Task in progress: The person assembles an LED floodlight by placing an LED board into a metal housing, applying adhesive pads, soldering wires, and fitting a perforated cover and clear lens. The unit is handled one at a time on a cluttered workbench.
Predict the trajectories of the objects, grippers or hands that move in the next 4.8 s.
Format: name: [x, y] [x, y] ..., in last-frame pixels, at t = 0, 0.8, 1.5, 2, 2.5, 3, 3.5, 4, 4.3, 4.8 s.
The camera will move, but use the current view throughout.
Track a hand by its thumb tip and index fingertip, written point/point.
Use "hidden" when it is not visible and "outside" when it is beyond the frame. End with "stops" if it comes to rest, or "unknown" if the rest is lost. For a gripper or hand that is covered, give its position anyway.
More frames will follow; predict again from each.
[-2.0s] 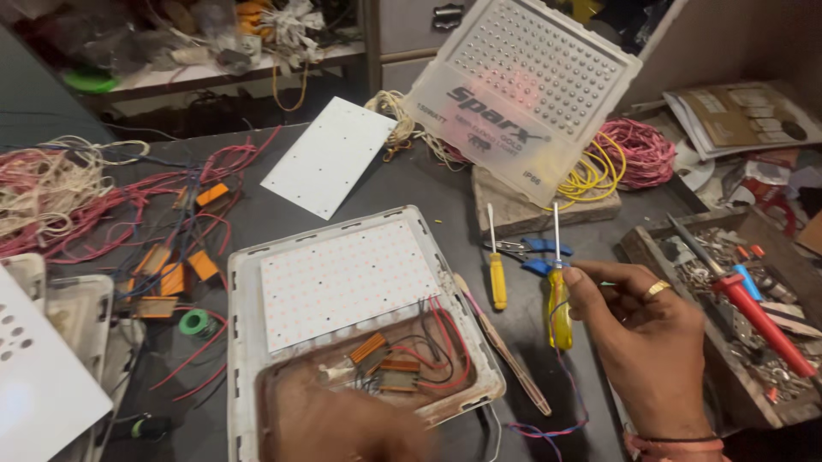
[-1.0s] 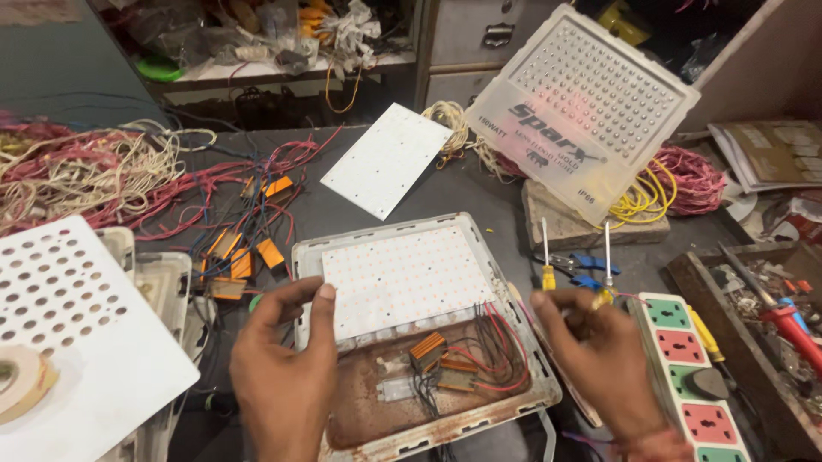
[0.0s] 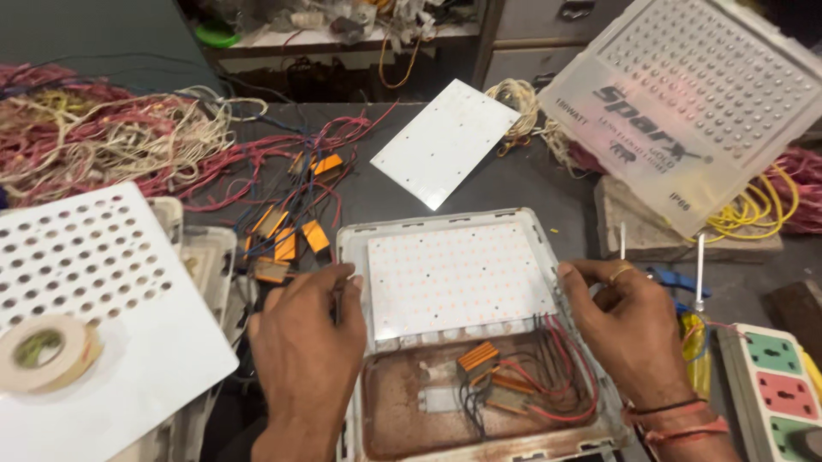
thin red and blue twisted wire: [694, 336] [694, 336] [694, 336] [694, 336] [694, 336] [652, 331] hidden hidden hidden hidden
left hand: [349, 287]/[341, 275] [361, 293]/[349, 283] [368, 290]/[357, 286] [367, 295]/[355, 288] [363, 294]/[350, 291] [365, 291]/[357, 289] [377, 289]/[360, 281] [373, 277]/[347, 265] [370, 281]/[359, 274] [364, 288]/[354, 272]
right hand: [566, 277]/[575, 273] [556, 275]/[568, 276] [560, 283]/[563, 283] [595, 286]/[611, 283] [740, 327]/[735, 313] [692, 299]/[691, 273] [535, 289]/[556, 281] [527, 294]/[547, 285] [523, 294]/[542, 280] [529, 305]/[548, 281]

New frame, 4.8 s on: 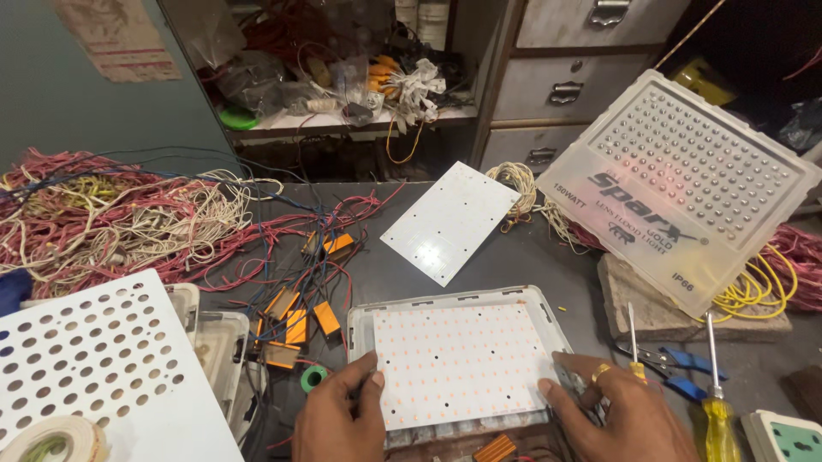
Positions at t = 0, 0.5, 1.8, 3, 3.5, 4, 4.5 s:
white LED board with orange diodes and metal back: [462, 363] [463, 364] [506, 398] [483, 445] [488, 449] [496, 454] [495, 451]
left hand: [381, 376]/[370, 358] [380, 388]/[375, 361] [385, 426]/[382, 404] [396, 434]/[388, 394] [407, 455]/[413, 429] [428, 457]/[427, 441] [429, 443]/[424, 437]
right hand: [551, 395]/[568, 367] [542, 404]/[557, 368] [646, 415]/[646, 390] [592, 447]/[585, 429] [593, 452]/[579, 425] stops

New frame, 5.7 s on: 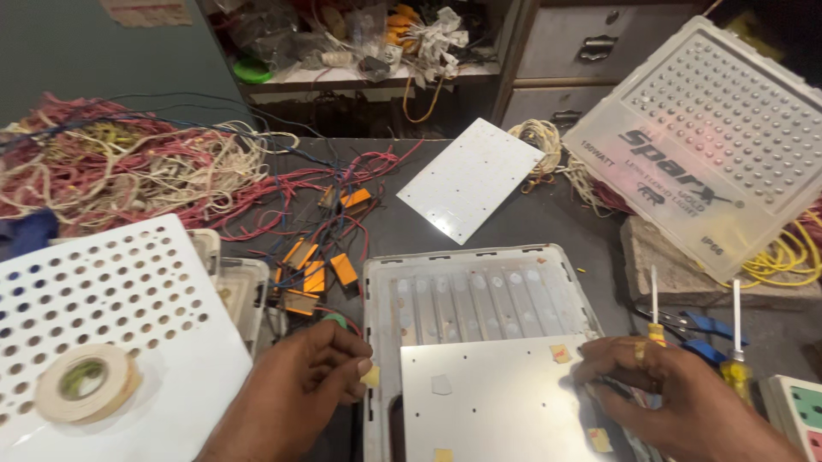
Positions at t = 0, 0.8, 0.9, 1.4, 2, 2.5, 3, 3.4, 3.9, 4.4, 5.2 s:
yellow adhesive pad backing paper: [370, 377] hidden hidden hidden hidden [324, 413] stops
left hand: [367, 363]/[364, 355] [339, 422]/[339, 404] [379, 461]/[381, 441] outside/[425, 436] outside outside outside/[414, 460] outside/[429, 459] outside [391, 405]/[384, 398] outside/[560, 430]

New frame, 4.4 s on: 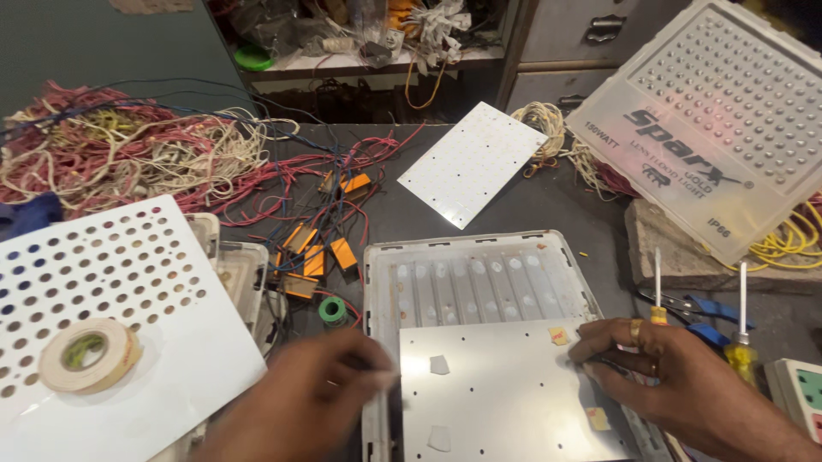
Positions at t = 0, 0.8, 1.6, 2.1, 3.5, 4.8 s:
left hand: [389, 381]/[382, 374] [561, 442]/[557, 406] [593, 438]/[587, 429] [586, 442]/[589, 439] [600, 439]/[593, 429] [610, 450]/[599, 450]

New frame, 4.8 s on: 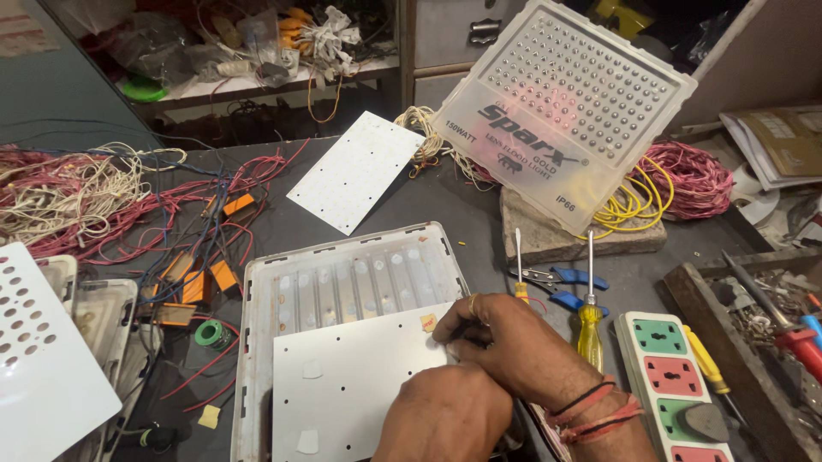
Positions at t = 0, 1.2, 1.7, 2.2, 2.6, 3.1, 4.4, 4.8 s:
white LED board with orange diodes and metal back: [375, 388] [372, 388] [370, 391] [370, 391] [369, 388] [371, 382] [351, 377] [351, 377]
left hand: [473, 419]/[467, 421] [442, 403]/[439, 388] [442, 408]/[438, 400] [439, 426]/[438, 419] [442, 424]/[433, 404] [276, 419]/[266, 402] [211, 379]/[212, 363] [255, 362]/[250, 361]
right hand: [454, 354]/[442, 341] [451, 357]/[443, 350] [451, 354]/[440, 344] [451, 355]/[440, 345] [447, 353]/[440, 343] [448, 349]/[439, 339] [424, 332]/[426, 321] [410, 332]/[419, 318]

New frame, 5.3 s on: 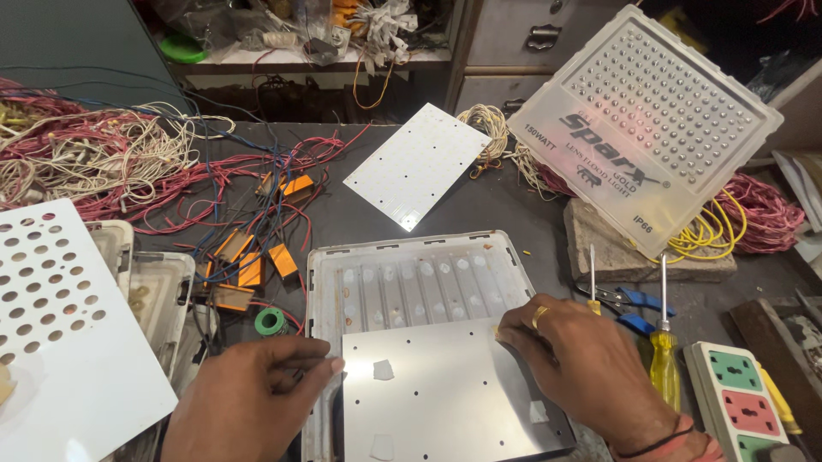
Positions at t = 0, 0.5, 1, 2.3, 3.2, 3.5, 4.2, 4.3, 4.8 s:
white LED board with orange diodes and metal back: [447, 391] [447, 389] [447, 384] [447, 387] [440, 281] [430, 277] [428, 301] stops
left hand: [332, 366]/[319, 357] [326, 381]/[323, 354] [334, 395]/[329, 351] [336, 417]/[342, 363] [335, 303]/[335, 297] [336, 296]/[332, 295] [343, 310]/[328, 303] stops
right hand: [505, 336]/[508, 327] [515, 327]/[521, 314] [606, 319]/[617, 313] [568, 391]/[566, 371] [540, 294]/[536, 288] [539, 286]/[529, 268] [525, 302]/[518, 287] [523, 302]/[516, 287] [523, 308]/[519, 295]

